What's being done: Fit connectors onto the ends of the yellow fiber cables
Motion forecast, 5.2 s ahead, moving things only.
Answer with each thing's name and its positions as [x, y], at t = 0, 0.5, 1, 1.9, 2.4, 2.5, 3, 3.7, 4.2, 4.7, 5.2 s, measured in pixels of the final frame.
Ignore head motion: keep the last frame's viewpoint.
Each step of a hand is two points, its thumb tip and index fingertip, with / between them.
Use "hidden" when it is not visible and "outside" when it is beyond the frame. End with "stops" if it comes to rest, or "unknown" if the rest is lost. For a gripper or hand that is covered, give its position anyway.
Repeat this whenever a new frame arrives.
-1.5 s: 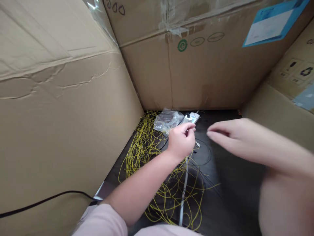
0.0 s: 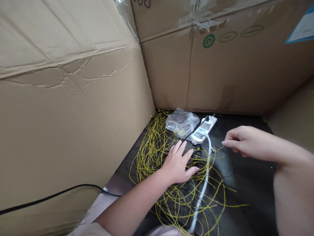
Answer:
yellow fiber cable: [216, 151] [217, 149] [229, 142] [222, 135] stops
yellow fiber cable: hidden hidden hidden hidden hidden hidden hidden hidden [153, 128] [151, 116] [152, 109]
right hand: [222, 143]/[230, 149] [227, 132]/[240, 139] [236, 127]/[247, 135] [237, 131]/[247, 139] [243, 129]/[247, 127] [245, 127]/[249, 125] [244, 125]/[248, 125] [239, 126]/[241, 125] [238, 127]/[241, 125] [235, 128]/[237, 126] [237, 127]/[237, 125]

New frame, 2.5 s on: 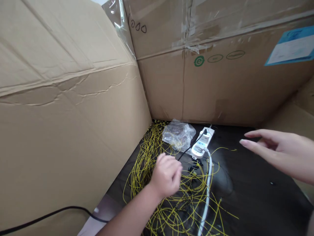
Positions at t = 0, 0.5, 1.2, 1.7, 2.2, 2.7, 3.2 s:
yellow fiber cable: hidden hidden hidden [150, 141] [147, 129] [146, 128] hidden
left hand: [178, 167]/[181, 164] [157, 146]/[159, 146] [158, 146]/[159, 148] [153, 138]/[153, 139] [136, 116]/[135, 116] [115, 98]/[117, 98] unknown
right hand: [240, 142]/[244, 139] [239, 141]/[243, 139] [234, 142]/[237, 140] [233, 142]/[236, 139] [231, 143]/[232, 140] [232, 143]/[233, 140] [233, 145]/[232, 140]

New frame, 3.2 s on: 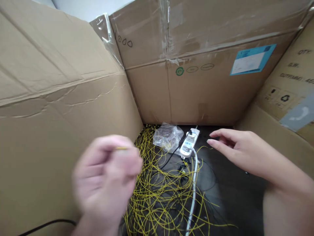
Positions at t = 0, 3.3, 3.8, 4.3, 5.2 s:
yellow fiber cable: hidden [203, 136] [203, 138] [201, 112] [200, 117]

